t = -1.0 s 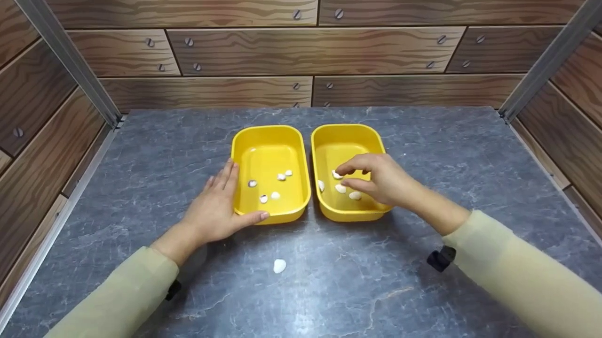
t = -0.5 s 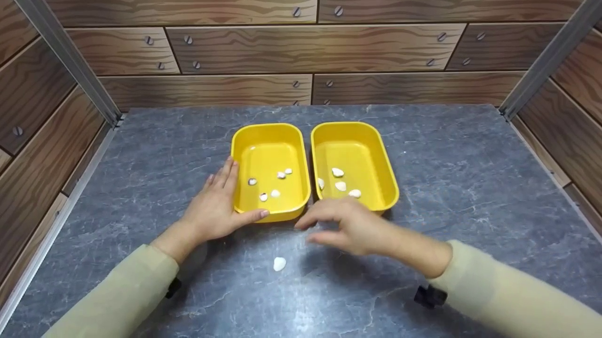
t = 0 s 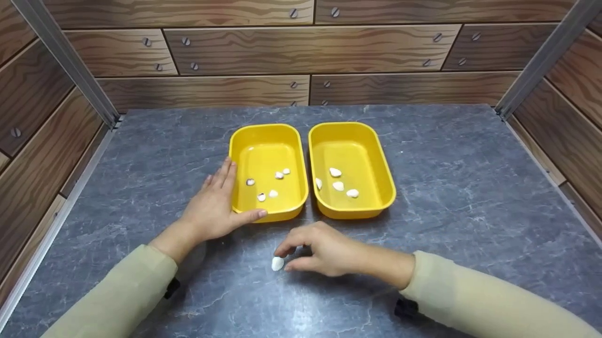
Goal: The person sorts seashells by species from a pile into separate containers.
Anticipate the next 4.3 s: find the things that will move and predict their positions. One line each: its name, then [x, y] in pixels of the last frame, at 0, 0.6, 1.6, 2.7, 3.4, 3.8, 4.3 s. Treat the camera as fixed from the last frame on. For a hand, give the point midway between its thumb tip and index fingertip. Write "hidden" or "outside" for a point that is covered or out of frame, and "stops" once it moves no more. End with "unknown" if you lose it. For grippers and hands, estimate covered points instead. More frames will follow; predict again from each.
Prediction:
white seashell: [277, 264] [277, 264] [278, 265] [280, 265] [282, 259] [306, 219] [338, 171]
right hand: [290, 264] [283, 266] [285, 268] [288, 268] [293, 265] [315, 227] [346, 181]

